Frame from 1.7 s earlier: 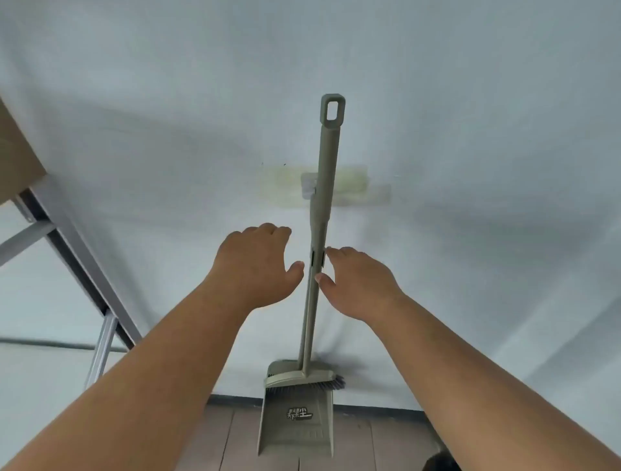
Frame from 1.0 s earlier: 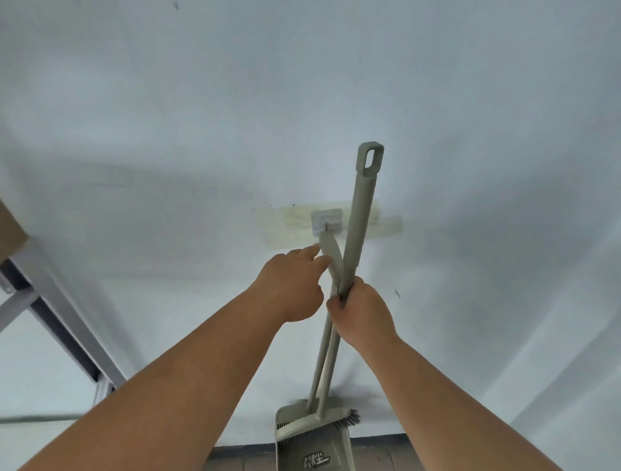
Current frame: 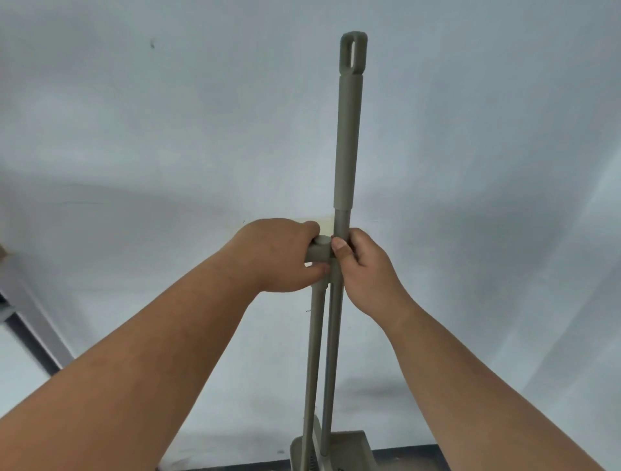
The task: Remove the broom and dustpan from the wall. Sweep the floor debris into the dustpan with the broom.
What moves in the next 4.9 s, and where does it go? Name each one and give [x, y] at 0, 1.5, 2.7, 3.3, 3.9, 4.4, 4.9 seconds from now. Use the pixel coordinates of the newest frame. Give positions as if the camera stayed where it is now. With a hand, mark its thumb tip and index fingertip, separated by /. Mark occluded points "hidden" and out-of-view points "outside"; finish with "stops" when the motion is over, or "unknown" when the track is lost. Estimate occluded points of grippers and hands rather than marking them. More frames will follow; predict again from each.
grey-green broom: [339, 262] [377, 284] [340, 464] outside outside outside hidden
long-handled dustpan: [310, 427] [317, 437] outside outside outside outside outside
left hand: [326, 257]/[307, 245] [332, 282]/[304, 269] [300, 454]/[275, 439] outside outside outside unknown
right hand: [337, 235]/[327, 244] [364, 260]/[364, 265] [333, 403]/[329, 424] outside outside outside unknown

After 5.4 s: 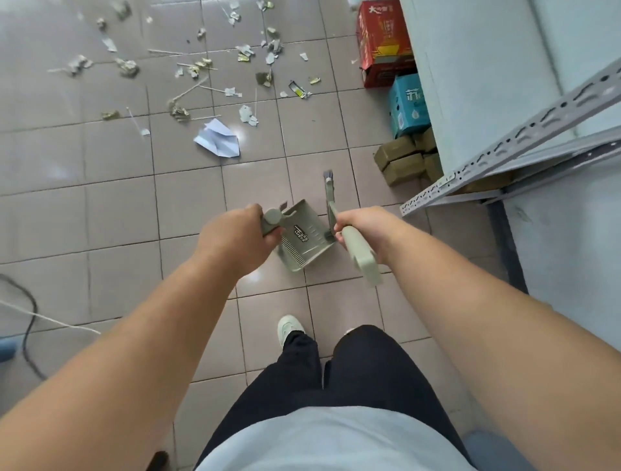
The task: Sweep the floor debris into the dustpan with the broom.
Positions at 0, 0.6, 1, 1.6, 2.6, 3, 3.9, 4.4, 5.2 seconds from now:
grey-green broom: [338, 219] [262, 103] [202, 69] [174, 68] [180, 79] [169, 83] [181, 96] [172, 92] [194, 101]
long-handled dustpan: [301, 236] [190, 138] [125, 97] [94, 65] [95, 52] [108, 61] [109, 70] [103, 81] [102, 84]
folded white paper: [217, 140] [217, 140] [217, 140] [217, 140] [219, 132] [212, 153] [213, 158] [208, 165] [205, 173]
left hand: [279, 223]/[257, 226] [151, 121]/[132, 131] [93, 80]/[74, 92] [63, 57]/[44, 65] [73, 58]/[58, 68] [80, 58]/[70, 73] [77, 70]/[67, 86] [60, 85]/[50, 102] [60, 95]/[48, 111]
right hand: [336, 228]/[336, 228] [268, 128]/[270, 126] [207, 91]/[208, 82] [171, 86]/[178, 84] [187, 93]/[185, 94] [182, 93]/[176, 90] [193, 102]/[188, 103] [181, 108]/[178, 109] [201, 114]/[197, 118]

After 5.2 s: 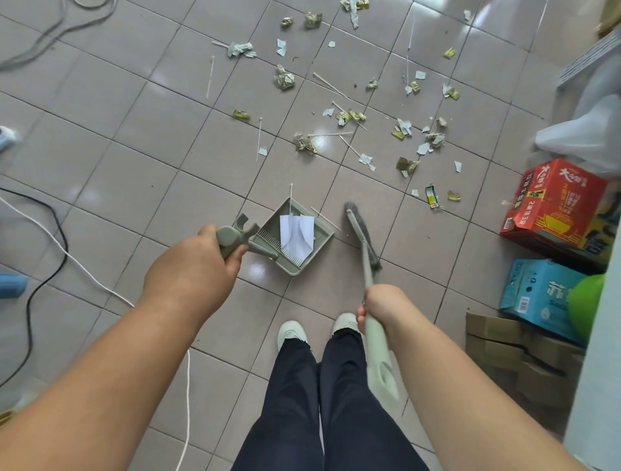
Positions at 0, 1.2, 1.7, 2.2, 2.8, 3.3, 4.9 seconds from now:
grey-green broom: [369, 277] [318, 257] [360, 266] [454, 222] [525, 191] [498, 199] [467, 161]
long-handled dustpan: [291, 239] [290, 233] [348, 217] [485, 168] [525, 131] [524, 127] [457, 112]
folded white paper: [297, 237] [295, 228] [352, 219] [480, 172] [520, 135] [521, 133] [453, 118]
brown crumpled scrap: [407, 166] [407, 166] [407, 166] [407, 166] [407, 166] [423, 154] [448, 78]
left hand: [239, 238]/[213, 243] [243, 233]/[219, 240] [322, 208]/[295, 216] [478, 153]/[451, 153] [514, 109]/[496, 104] [512, 110]/[492, 101] [432, 86]/[403, 90]
right hand: [369, 301]/[360, 298] [319, 277]/[314, 275] [370, 296]/[353, 288] [458, 245]/[441, 238] [527, 210]/[516, 198] [498, 212]/[483, 214] [462, 169]/[452, 175]

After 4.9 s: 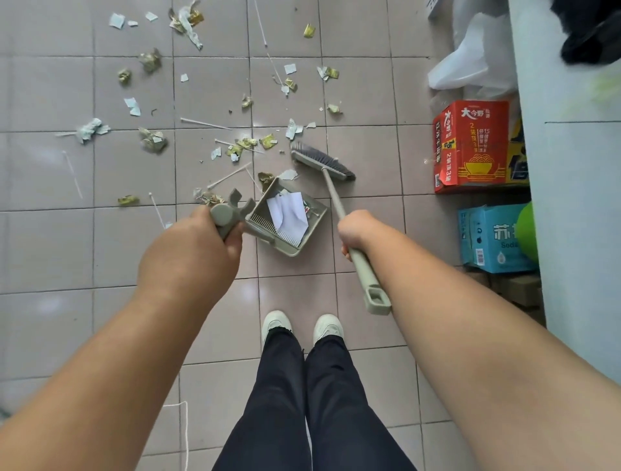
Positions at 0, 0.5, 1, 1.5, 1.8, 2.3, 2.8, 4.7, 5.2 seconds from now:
grey-green broom: [342, 216] [372, 235] [324, 247] [332, 261] [315, 291] [248, 295] [239, 230] [205, 219] [216, 233]
long-handled dustpan: [284, 219] [273, 219] [272, 222] [275, 249] [244, 301] [140, 337] [108, 294] [96, 228] [81, 233]
folded white paper: [288, 216] [274, 218] [276, 220] [275, 246] [245, 299] [141, 334] [109, 290] [98, 225] [83, 230]
crumpled gold wrapper: [207, 197] [207, 197] [207, 197] [207, 197] [207, 197] [207, 197] [207, 197] [192, 183] [197, 191]
left hand: [236, 216]/[212, 225] [229, 213]/[206, 226] [230, 214]/[205, 223] [247, 225]/[222, 238] [193, 289]/[174, 313] [77, 351]/[63, 374] [47, 305]/[28, 325] [74, 233]/[60, 255] [62, 241]/[50, 265]
right hand: [338, 230]/[335, 232] [389, 246]/[373, 230] [339, 263]/[330, 271] [350, 277]/[337, 278] [334, 305]/[325, 308] [275, 301]/[266, 316] [248, 240]/[242, 241] [218, 236]/[215, 242] [234, 244]/[219, 239]

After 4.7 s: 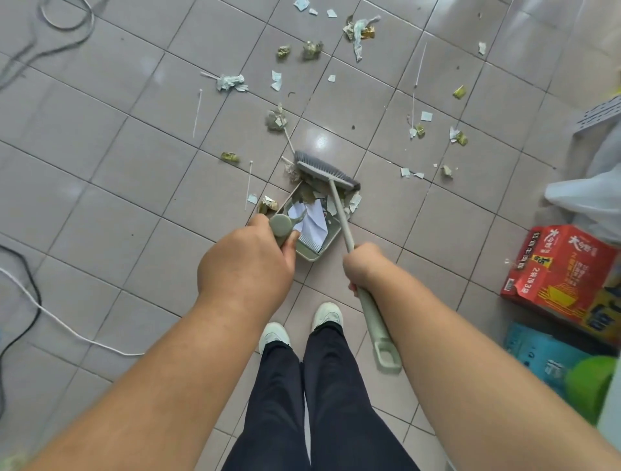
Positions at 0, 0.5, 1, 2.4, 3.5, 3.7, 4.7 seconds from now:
grey-green broom: [349, 241] [368, 265] [337, 264] [349, 321] [352, 297] [344, 271] [357, 308]
long-handled dustpan: [307, 225] [294, 224] [291, 228] [253, 288] [251, 297] [252, 298] [238, 314]
folded white paper: [310, 223] [297, 223] [292, 225] [252, 288] [251, 296] [252, 297] [238, 313]
left hand: [291, 223]/[262, 231] [281, 226]/[250, 235] [277, 226]/[248, 234] [222, 297]/[194, 300] [215, 309]/[188, 309] [215, 310]/[189, 312] [197, 335]/[166, 347]
right hand: [354, 262]/[346, 264] [383, 286]/[366, 271] [346, 281]/[336, 281] [352, 346]/[343, 354] [364, 317]/[348, 305] [355, 293]/[343, 288] [367, 327]/[356, 326]

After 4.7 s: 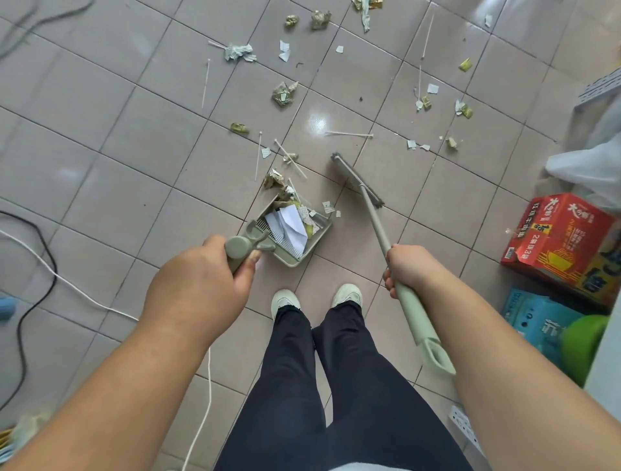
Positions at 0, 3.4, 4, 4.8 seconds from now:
grey-green broom: [384, 243] [264, 242] [334, 177] [281, 233]
long-handled dustpan: [288, 230] [205, 298] [183, 206] [140, 234]
folded white paper: [288, 229] [207, 298] [182, 206] [140, 234]
left hand: [254, 246]/[225, 259] [156, 338]/[139, 356] [106, 247]/[89, 264] [85, 265]/[66, 276]
right hand: [394, 259]/[383, 260] [283, 247]/[277, 255] [346, 188]/[335, 194] [290, 257]/[280, 262]

